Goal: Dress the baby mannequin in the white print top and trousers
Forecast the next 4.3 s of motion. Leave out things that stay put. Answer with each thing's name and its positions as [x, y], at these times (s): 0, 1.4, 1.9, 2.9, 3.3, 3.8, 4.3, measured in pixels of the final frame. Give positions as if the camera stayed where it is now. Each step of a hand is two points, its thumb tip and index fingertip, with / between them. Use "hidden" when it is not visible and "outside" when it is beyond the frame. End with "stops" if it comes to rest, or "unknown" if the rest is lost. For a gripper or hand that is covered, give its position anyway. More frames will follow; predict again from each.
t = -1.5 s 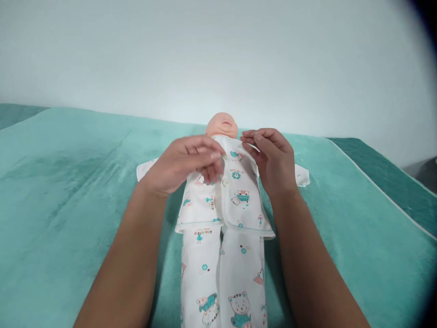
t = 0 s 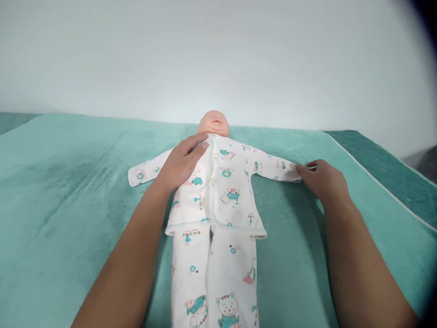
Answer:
baby mannequin in white print outfit: [214, 206] [214, 206] [215, 204] [217, 209] [214, 224] [217, 221] [214, 226]
left hand: [206, 144]/[212, 137] [202, 142]/[207, 137] [187, 145]/[193, 143] [127, 187]/[125, 165] [126, 185]/[125, 165] [128, 189]/[130, 169] [125, 204]/[131, 187]
right hand: [297, 166]/[304, 168] [299, 165]/[304, 169] [296, 164]/[300, 163] [300, 188]/[304, 175] outside outside outside

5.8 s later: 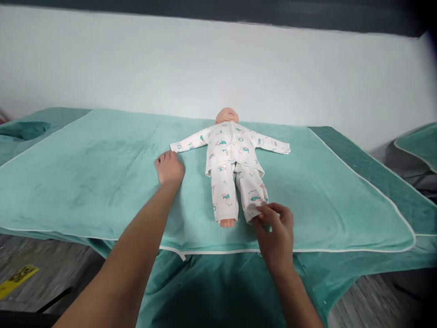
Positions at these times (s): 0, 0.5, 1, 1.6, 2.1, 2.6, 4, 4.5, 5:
baby mannequin in white print outfit: [233, 160] [233, 159] [233, 155] [232, 152] [233, 152] [234, 155] [237, 152] stops
left hand: [175, 161]/[177, 156] [175, 160]/[177, 155] [190, 156]/[191, 152] [222, 144]/[216, 136] [216, 148]/[214, 142] [221, 190]/[220, 178] [230, 207]/[230, 202] [232, 205]/[232, 193] [233, 208]/[231, 197]
right hand: [258, 215]/[256, 208] [271, 222]/[270, 212] unknown

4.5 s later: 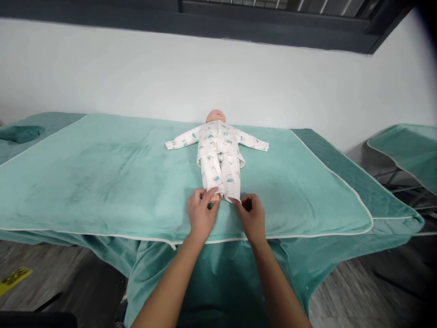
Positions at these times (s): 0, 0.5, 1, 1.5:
left hand: [217, 199]/[217, 188] [217, 201]/[216, 191] [216, 199]/[215, 198] [214, 201]/[214, 207]
right hand: [234, 199]/[242, 202] [233, 199]/[240, 200] [233, 200]/[240, 199] [234, 202]/[242, 190]

